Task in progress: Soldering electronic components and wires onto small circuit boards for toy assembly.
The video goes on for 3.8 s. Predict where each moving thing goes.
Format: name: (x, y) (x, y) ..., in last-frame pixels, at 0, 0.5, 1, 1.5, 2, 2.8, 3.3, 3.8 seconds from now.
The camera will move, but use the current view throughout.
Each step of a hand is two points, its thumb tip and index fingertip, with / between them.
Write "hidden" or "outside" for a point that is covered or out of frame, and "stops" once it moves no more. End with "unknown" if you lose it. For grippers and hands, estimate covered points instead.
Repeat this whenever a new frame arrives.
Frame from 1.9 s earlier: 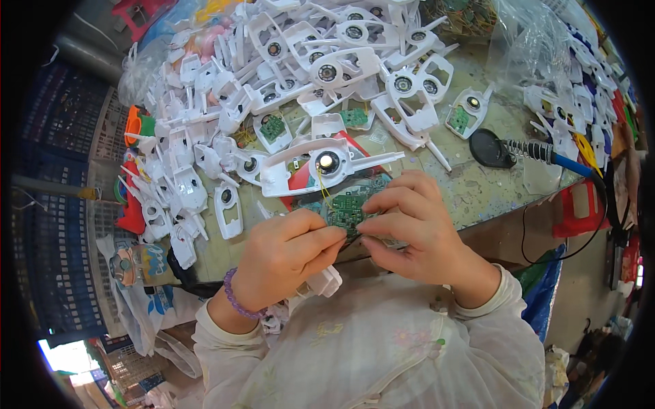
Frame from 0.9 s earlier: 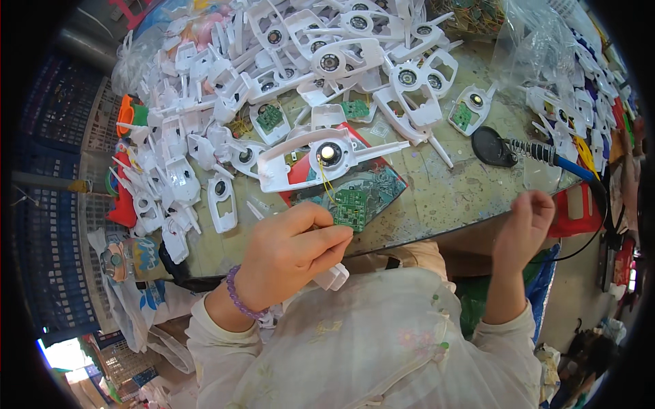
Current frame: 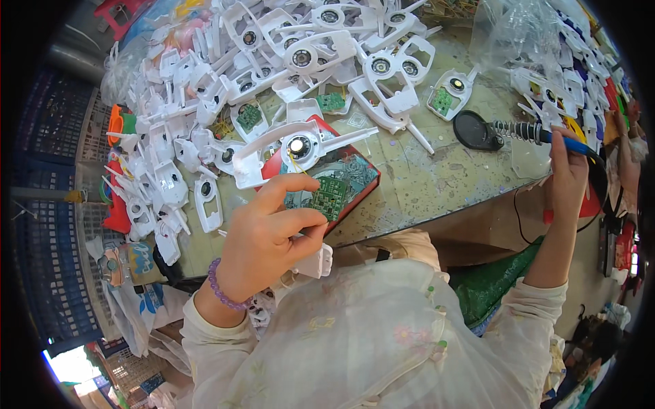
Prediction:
blue and black soldering iron: (545, 136) (477, 260) (404, 260) (390, 254) (385, 259) (382, 268) (384, 266) (389, 208)
white toy back shell with wires: (314, 261) (317, 255) (321, 255) (322, 254) stops
right hand: (558, 137)/(556, 128) (540, 300)/(530, 277) (476, 309)/(470, 277) (455, 301)/(455, 273) (440, 309)/(440, 287) (424, 326)/(431, 299) (430, 326)/(438, 299) (421, 287)/(455, 239)

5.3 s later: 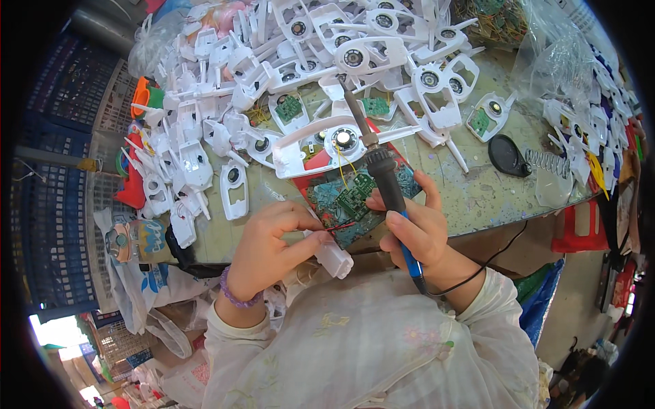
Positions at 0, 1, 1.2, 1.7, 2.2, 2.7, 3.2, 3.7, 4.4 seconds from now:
blue and black soldering iron: (386, 179) (387, 168) (389, 161) (387, 155) (388, 160) (449, 164) (471, 209) (463, 253) (445, 263)
small green circuit board: (356, 195) (357, 193) (358, 191) (360, 196) (358, 195) (358, 203) (360, 206) stops
white toy back shell with wires: (332, 256) (347, 247) (346, 243) (345, 246) (353, 248) stops
left hand: (319, 237)/(315, 231) (339, 227)/(349, 218) (332, 221)/(342, 211) (342, 220)/(350, 210) (339, 228)/(351, 218) (340, 231)/(350, 221) (341, 231)/(347, 225) (337, 235)/(344, 225) (338, 236)/(343, 229)
right hand: (377, 247)/(384, 215) (382, 236)/(388, 199) (383, 233)/(387, 194) (383, 228)/(383, 180) (379, 230)/(380, 185) (451, 243)/(456, 190) (502, 264)/(494, 229) (506, 286)/(490, 272) (482, 294)/(468, 282)

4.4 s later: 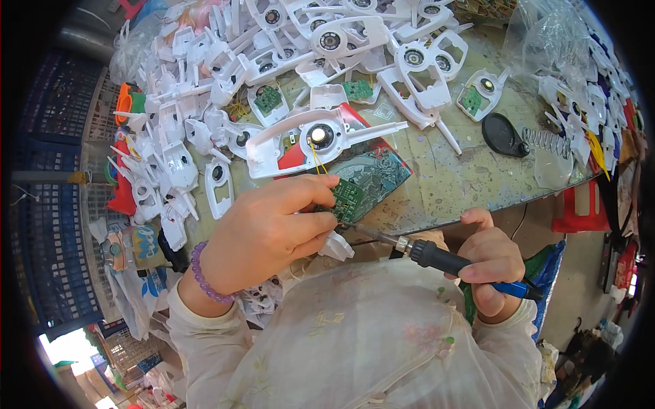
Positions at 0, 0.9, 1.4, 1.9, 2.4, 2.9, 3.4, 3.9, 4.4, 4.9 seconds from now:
blue and black soldering iron: (438, 259) (441, 264) (614, 227) (570, 147) stops
white toy front shell with speaker: (306, 141) (306, 141) (306, 141) (306, 141) (296, 145) (204, 224) (243, 227) (256, 227) (234, 302) hidden
small green circuit board: (344, 200) (344, 201) (337, 202) (342, 203) (322, 206) (262, 240) hidden hidden hidden hidden
white toy back shell with wires: (336, 246) (335, 248) (330, 247) (333, 247) (314, 253) (270, 262) (266, 263) (277, 253) (226, 304) hidden
left hand: (323, 231)/(326, 223) (323, 233)/(326, 225) (316, 234)/(320, 225) (321, 232)/(322, 224) (308, 234)/(298, 230) (254, 263)/(249, 255) (261, 261)/(255, 254) (277, 234)/(252, 206) (231, 312)/(229, 296) (244, 280)/(235, 296)
right hand: (480, 289)/(465, 276) (485, 300)/(472, 278) (633, 255)/(625, 237) (587, 141)/(576, 139) (383, 148)/(384, 126) (293, 239)/(263, 230) (294, 274)/(268, 267) (297, 292)/(275, 281) (334, 283)/(316, 285) (335, 288)/(315, 289)

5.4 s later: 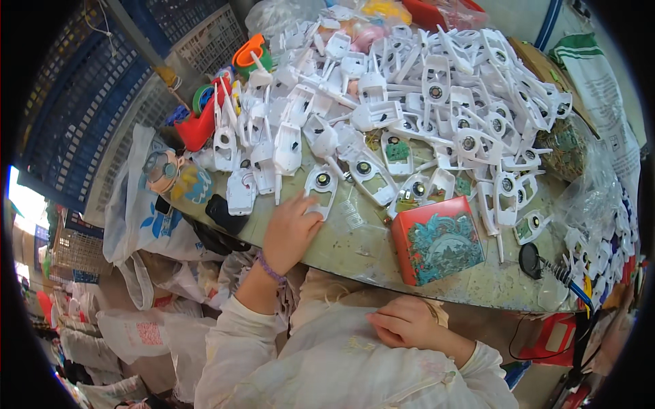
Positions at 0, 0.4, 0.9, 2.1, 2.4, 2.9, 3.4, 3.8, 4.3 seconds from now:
white toy front shell with speaker: (319, 191) (312, 233) (323, 222) stops
white toy back shell with wires: (241, 191) (241, 191) (241, 191) (331, 228) (359, 227) (360, 265) (360, 263) (370, 258) (384, 269)
white toy front shell with speaker: (530, 226) (530, 226) (530, 226) (530, 226) (530, 226) (535, 224) (535, 218) (455, 221) (452, 221)
small green circuit board: (524, 230) (524, 230) (524, 230) (524, 230) (524, 230) (507, 234) (483, 239) (458, 244) (459, 238)
left hand: (320, 225)/(318, 214) (273, 253)/(271, 242) (329, 252)/(321, 240) (348, 258)/(311, 225) (353, 257)/(331, 225) (341, 259)/(343, 254) (330, 250)/(329, 243) (340, 251)/(340, 246) (363, 248)/(367, 243)
right hand: (377, 322)/(369, 316) (379, 301)/(376, 287) (416, 383)/(401, 383) (356, 275)/(353, 259) (360, 276)/(360, 263) (515, 230)/(517, 224) (520, 224)/(523, 225) (461, 283)/(462, 268) (459, 257)/(465, 239)

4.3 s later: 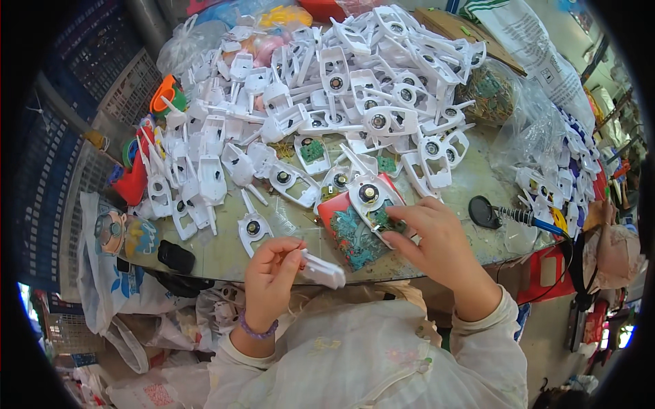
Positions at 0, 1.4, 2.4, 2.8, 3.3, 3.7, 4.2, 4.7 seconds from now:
white toy back shell with wires: (319, 270) (340, 280) (329, 291) (335, 292) (320, 292) (331, 292) (342, 283) (355, 286)
white toy front shell with speaker: (376, 203) (370, 207) (368, 204) (368, 204) (360, 200) stops
small green circuit board: (387, 218) hidden (392, 239) (405, 230) (369, 241) (375, 240) stops
left hand: (296, 256)/(298, 249) (352, 246)/(355, 237) (341, 265)/(341, 259) (344, 267)/(346, 261) (324, 266)/(325, 261) (332, 268)/(333, 261) (332, 260)/(335, 256) (349, 273)/(347, 264)
right hand: (394, 236)/(394, 217) (394, 223)/(393, 204) (397, 254)/(394, 241) (399, 251)/(411, 230) (381, 241)/(371, 230) (361, 264)/(356, 253) (360, 278)/(352, 274) (363, 272)/(372, 268)

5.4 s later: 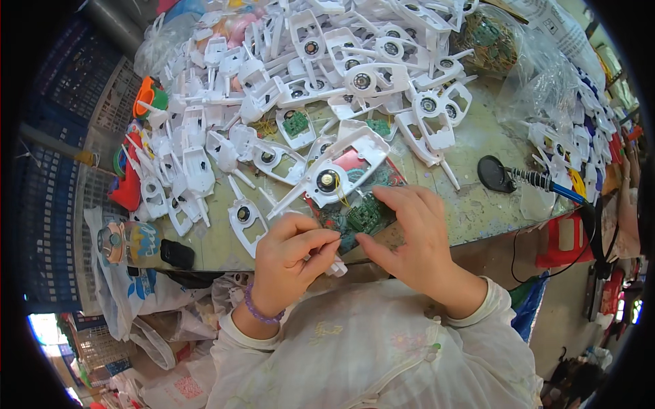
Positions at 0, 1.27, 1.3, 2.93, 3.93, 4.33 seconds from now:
blue and black soldering iron: (551, 184) (549, 184) (546, 182) (446, 264) (450, 266) (467, 189)
white toy back shell with wires: (334, 266) (341, 273) (342, 275) hidden (351, 269) (350, 270)
right hand: (366, 237)/(377, 191) (581, 180)/(572, 178) (583, 180)/(573, 181) (511, 291)/(487, 272) (508, 299)/(486, 277) (474, 267)/(486, 220)

